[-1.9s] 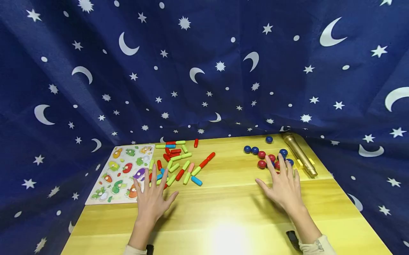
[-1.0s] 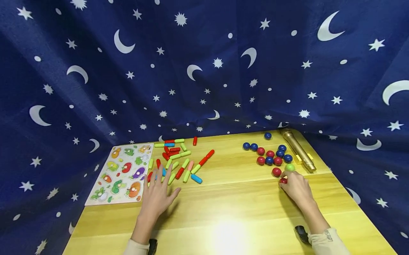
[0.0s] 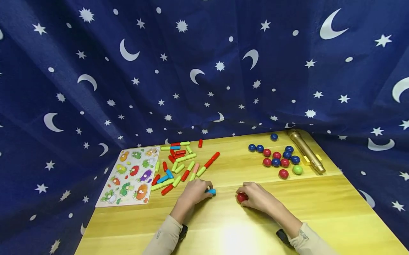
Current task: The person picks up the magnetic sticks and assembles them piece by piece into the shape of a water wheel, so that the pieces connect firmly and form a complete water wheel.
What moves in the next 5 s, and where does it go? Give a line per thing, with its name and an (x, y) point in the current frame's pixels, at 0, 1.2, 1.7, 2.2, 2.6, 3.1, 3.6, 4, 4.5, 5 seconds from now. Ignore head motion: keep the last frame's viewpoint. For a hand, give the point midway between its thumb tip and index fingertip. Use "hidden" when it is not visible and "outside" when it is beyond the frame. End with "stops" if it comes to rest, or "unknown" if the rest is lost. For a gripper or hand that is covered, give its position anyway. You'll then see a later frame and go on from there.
red magnetic ball: (242, 198) (227, 199) (227, 200) (228, 199) (230, 200) (230, 198) stops
blue magnetic stick: (212, 192) (219, 208) (219, 208) (221, 208) (225, 211) (225, 210) (231, 213) stops
lime green magnetic stick: hidden hidden hidden hidden (214, 193) (219, 195) (218, 204) stops
left hand: (216, 194) (208, 183) (199, 176) (198, 176) (220, 195) (223, 199) (220, 197) (214, 174) (212, 176) (208, 173)
right hand: (244, 201) (231, 203) (230, 203) (232, 202) (233, 203) (233, 202) (232, 202) stops

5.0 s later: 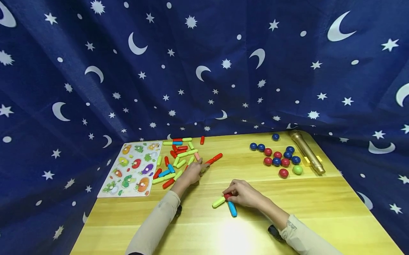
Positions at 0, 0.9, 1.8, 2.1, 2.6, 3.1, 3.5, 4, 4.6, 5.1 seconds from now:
blue magnetic stick: (232, 208) (238, 204) (240, 209) (240, 208) (236, 201) (233, 195) (230, 196) (231, 194) (231, 191) (229, 189)
lime green magnetic stick: (219, 202) (223, 205) (224, 211) (225, 211) (228, 209) (229, 209) (227, 210) (228, 208) (230, 205) hidden
lime green magnetic stick: hidden (217, 192) (216, 199) (216, 200) (216, 201) (216, 202) (214, 204) (214, 203) (217, 203) (221, 203)
red magnetic stick: (210, 161) (210, 161) (213, 161) (212, 164) hidden hidden hidden (209, 176) (214, 188) (213, 191)
red magnetic stick: (218, 157) (218, 157) (219, 158) (218, 160) (206, 160) (203, 164) (201, 167) stops
left hand: (210, 170) (220, 196) (216, 163) (216, 166) (210, 164) (204, 167) (202, 170) (212, 175) (217, 192) (217, 195)

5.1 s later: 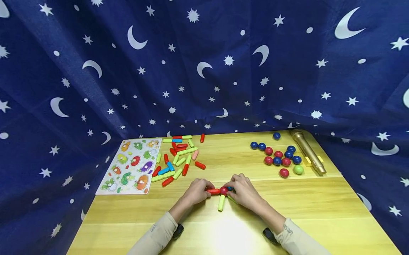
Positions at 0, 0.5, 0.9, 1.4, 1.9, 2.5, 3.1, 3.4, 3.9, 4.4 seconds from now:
blue magnetic stick: (229, 188) (230, 181) (230, 181) (231, 181) (227, 181) stops
lime green magnetic stick: (221, 203) (228, 204) (227, 204) (228, 204) (228, 202) (228, 202) (229, 203) (231, 202) stops
red magnetic stick: (213, 191) (215, 197) (215, 197) (215, 198) (215, 198) (215, 200) (216, 200) (217, 202) stops
red magnetic stick: (200, 165) (202, 166) (206, 169) (215, 185) (213, 189) (211, 190) (212, 191) (213, 193) (214, 195) hidden
red magnetic stick: (185, 170) (185, 170) (185, 170) (185, 170) (185, 170) (198, 174) (211, 177) (218, 179) (218, 188) hidden
left hand: (216, 195) (207, 168) (212, 173) (220, 188) (218, 192) (195, 171) (202, 169) (221, 179) (221, 187) (232, 195)

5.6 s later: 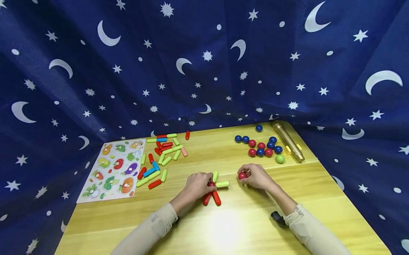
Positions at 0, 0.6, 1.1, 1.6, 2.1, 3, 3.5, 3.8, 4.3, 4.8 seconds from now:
lime green magnetic stick: (222, 184) (224, 184) (223, 184) (209, 174) (209, 173) (211, 173) (210, 174) (209, 173) (209, 173) (204, 173)
red magnetic stick: (217, 198) (220, 199) (220, 199) (220, 185) (220, 185) (222, 184) (220, 182) (220, 180) (220, 180) (217, 176)
red magnetic stick: (207, 199) (211, 201) (211, 202) (220, 194) (220, 194) (220, 196) (221, 195) (221, 194) (222, 195) (221, 191)
red magnetic ball: (242, 176) (234, 181) (233, 180) (207, 169) (208, 168) (211, 168) (210, 168) (210, 168) (209, 168) (203, 168)
green magnetic ball: (280, 159) (280, 159) (272, 163) (263, 167) (232, 180) (231, 181) (228, 177) (227, 175) (226, 174) (220, 171)
red magnetic ball: (252, 152) (252, 152) (252, 152) (252, 152) (252, 152) (252, 152) (252, 152) (252, 152) (249, 156) (237, 177)
left hand: (218, 189) (219, 191) (221, 193) (218, 191) (218, 190) (223, 188) (222, 187) (223, 186) (225, 196) (223, 192)
right hand: (245, 179) (237, 184) unknown

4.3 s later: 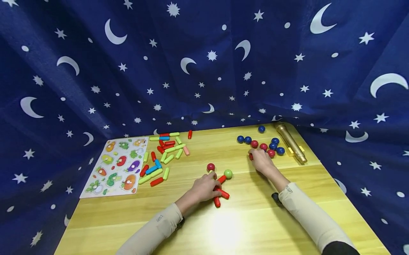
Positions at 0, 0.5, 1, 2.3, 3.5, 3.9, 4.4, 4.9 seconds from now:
blue magnetic stick: hidden (203, 203) (203, 202) (219, 198) (220, 198) (221, 193) (222, 193) (224, 188)
lime green magnetic stick: hidden hidden hidden (205, 203) (207, 202) (211, 202) (211, 203) (212, 199)
red magnetic stick: (222, 179) (218, 176) (218, 175) hidden hidden hidden hidden (198, 178)
red magnetic stick: (224, 194) (223, 190) (223, 186) (214, 174) (215, 176) (207, 175) stops
red magnetic stick: (217, 202) (218, 199) (217, 198) (221, 185) (220, 184) (217, 177) (218, 177) (218, 174)
red magnetic ball: (211, 167) (205, 167) (205, 167) (188, 187) (187, 188) hidden hidden hidden
green magnetic ball: (228, 174) (222, 170) (222, 170) (197, 170) (198, 173) (190, 179) (192, 178) (193, 176)
red magnetic ball: (251, 157) (239, 177) (233, 186) (216, 167) (217, 169) (206, 168) stops
dark blue magnetic ball: (263, 153) (263, 153) (263, 153) (248, 163) (231, 178) (222, 171) (223, 171) (222, 168)
red magnetic ball: (271, 153) (271, 153) (271, 153) (271, 153) (271, 153) (268, 156) (248, 173) (234, 189)
left hand: (226, 195) (225, 192) (225, 189) (224, 188) (222, 189) (219, 189) (222, 193) (222, 189)
right hand: (256, 157) (244, 180) (238, 189) (253, 164) (244, 170) (272, 157) (251, 175) (240, 193)

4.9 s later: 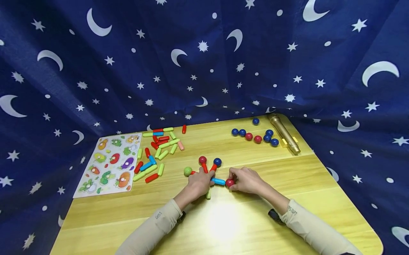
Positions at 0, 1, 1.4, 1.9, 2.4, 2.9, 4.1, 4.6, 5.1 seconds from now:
blue magnetic stick: (219, 182) (213, 171) (214, 169) (215, 168) (215, 168) (213, 171) (211, 174) stops
lime green magnetic stick: (208, 193) (214, 186) (215, 183) stops
red magnetic stick: (193, 173) hidden hidden hidden hidden hidden (196, 191) stops
red magnetic stick: (204, 168) (192, 170) (192, 169) (192, 169) hidden hidden (194, 181) stops
red magnetic stick: (213, 169) (200, 164) (199, 163) (199, 163) (199, 163) (197, 170) (198, 174) stops
red magnetic ball: hidden (205, 201) (207, 200) (207, 199) (207, 200) (215, 204) stops
green magnetic ball: (188, 171) (182, 185) (183, 185) (183, 184) (183, 185) hidden (186, 199) stops
red magnetic ball: (203, 160) (186, 168) (186, 168) (186, 168) (186, 167) (184, 178) stops
dark blue magnetic ball: (217, 162) (199, 159) (197, 159) (197, 158) (197, 158) (194, 166) (193, 166) (193, 166) hidden
red magnetic ball: (229, 183) (221, 166) (220, 164) (220, 164) (220, 163) (217, 165) stops
dark blue magnetic ball: (274, 142) (274, 142) (270, 147) (264, 152) (226, 182) stops
lime green magnetic stick: (160, 169) (160, 169) (160, 169) (160, 169) (160, 169) (160, 169) (168, 168) (197, 154) (202, 160)
red magnetic stick: (151, 178) (151, 178) (151, 178) (151, 178) (151, 178) (151, 178) hidden (203, 153) (202, 151)
left hand: (218, 183) (217, 185) (219, 183) (219, 179) (219, 179) (216, 183) (171, 170) (203, 156) (208, 163)
right hand: (235, 187) (233, 158) (276, 140) (270, 153) (231, 184) (229, 181) stops

